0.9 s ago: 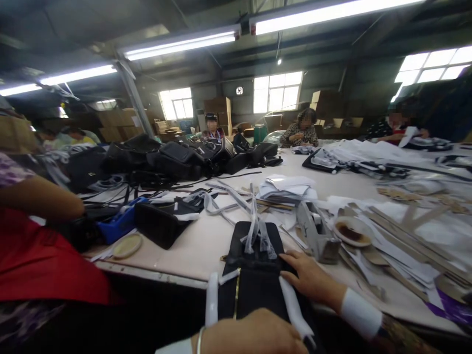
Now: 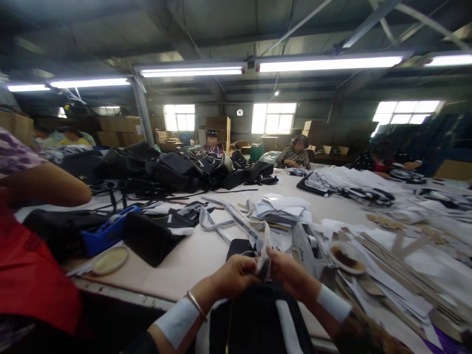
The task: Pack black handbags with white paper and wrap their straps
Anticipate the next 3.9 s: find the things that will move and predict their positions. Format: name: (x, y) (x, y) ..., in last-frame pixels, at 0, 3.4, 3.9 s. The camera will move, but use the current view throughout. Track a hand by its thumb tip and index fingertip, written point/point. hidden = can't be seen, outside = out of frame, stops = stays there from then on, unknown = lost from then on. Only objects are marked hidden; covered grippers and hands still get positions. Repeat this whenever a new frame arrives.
black strap in clear plastic sleeve: (263, 252) (289, 212) (247, 267)
left hand: (259, 280)/(256, 281) (230, 214)/(226, 212) (257, 252)/(255, 259)
right hand: (266, 247)/(257, 255) (285, 216)/(273, 205) (252, 239)/(243, 217)

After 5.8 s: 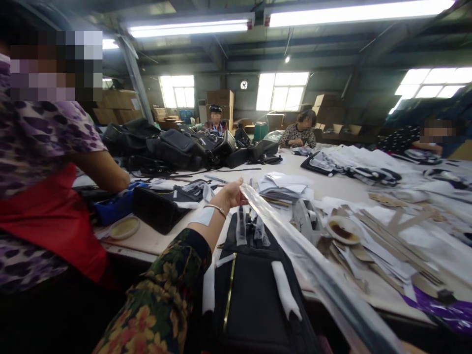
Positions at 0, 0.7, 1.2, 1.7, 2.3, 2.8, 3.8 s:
black strap in clear plastic sleeve: (299, 251) (313, 226) (266, 227) (240, 223) (250, 234) (254, 237) (250, 232)
left hand: (243, 178)/(248, 182) (254, 212)/(250, 217) (256, 211)/(255, 231) (258, 244)/(263, 244) (251, 250)/(249, 259) (261, 262)/(252, 270) (248, 252)/(244, 260)

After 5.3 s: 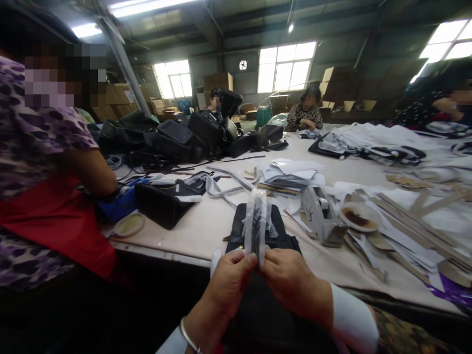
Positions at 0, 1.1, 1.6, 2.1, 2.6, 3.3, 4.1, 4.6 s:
black strap in clear plastic sleeve: (256, 228) (257, 240) (258, 255) (254, 257) (251, 244) (254, 254) (249, 252) (255, 247)
white foam strap wrap: (215, 262) (215, 262) (215, 262) (215, 262) (215, 262) (215, 262) (210, 267) (259, 272)
left hand: (257, 255)/(255, 263) (256, 256)/(255, 266) (266, 278)/(265, 282) (267, 271)/(267, 274) (252, 247)/(244, 254) (242, 242)/(257, 236) (220, 266)/(215, 272) (252, 277)/(252, 273)
right hand: (262, 271)/(258, 278) (263, 275)/(258, 276) (257, 278)/(259, 285) (264, 245)/(268, 267) (257, 267)/(257, 270) (250, 247)/(262, 255) (250, 246)/(257, 257) (253, 261)/(259, 270)

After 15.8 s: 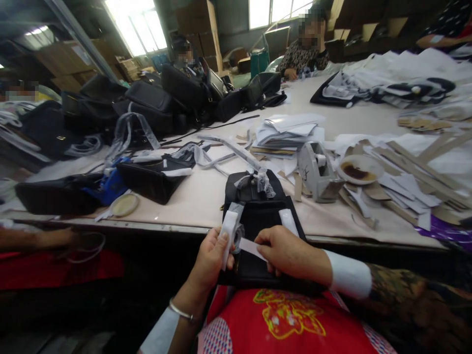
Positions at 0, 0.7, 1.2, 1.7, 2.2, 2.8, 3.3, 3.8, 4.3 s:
black strap in clear plastic sleeve: (236, 228) (228, 224) (228, 227) (228, 231) (228, 235) (228, 231) (225, 229) stops
white foam strap wrap: (228, 234) (229, 235) (234, 234) (240, 232) (239, 241) (236, 240) (232, 239) stops
white and brown paper strip: (252, 249) (247, 266) (248, 271) (249, 275) (249, 280) (242, 256) (240, 253) (240, 252) (245, 247)
right hand: (259, 250)/(253, 254) (233, 247)/(227, 245) unknown

